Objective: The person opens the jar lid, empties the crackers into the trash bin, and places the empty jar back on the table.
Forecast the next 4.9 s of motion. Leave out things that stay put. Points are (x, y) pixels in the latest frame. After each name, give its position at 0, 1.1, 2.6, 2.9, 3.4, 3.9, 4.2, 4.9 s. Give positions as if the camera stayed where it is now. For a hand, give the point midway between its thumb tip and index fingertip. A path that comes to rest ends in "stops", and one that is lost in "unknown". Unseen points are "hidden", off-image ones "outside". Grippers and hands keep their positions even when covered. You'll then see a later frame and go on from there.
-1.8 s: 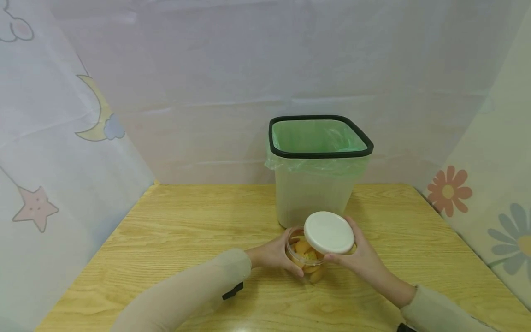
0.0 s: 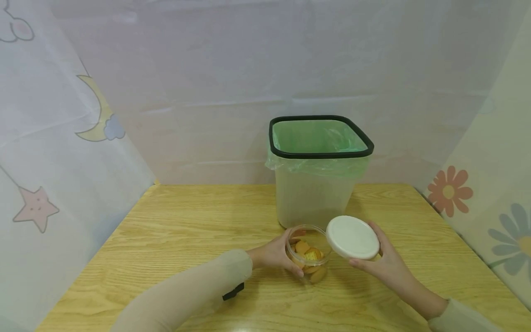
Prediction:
round white jar lid: (353, 238) (362, 245) (364, 256) (365, 257) (364, 261) stops
right hand: (368, 241) (379, 250) (379, 260) (379, 261) stops

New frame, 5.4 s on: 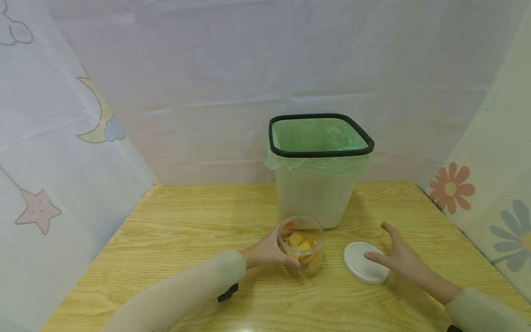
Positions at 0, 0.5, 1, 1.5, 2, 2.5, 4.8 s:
clear plastic jar: (302, 247) (297, 243) (292, 238) (287, 234) (283, 231) (279, 227) (249, 198)
pile of orange crackers: (304, 251) (298, 247) (295, 243) (290, 239) (287, 236) (283, 233) (255, 205)
left hand: (303, 240) (297, 236) (293, 232) (287, 228) (284, 224) (279, 221) (249, 192)
right hand: (382, 240) (389, 224) (396, 210) (404, 191) (407, 173) (403, 151) (367, 134)

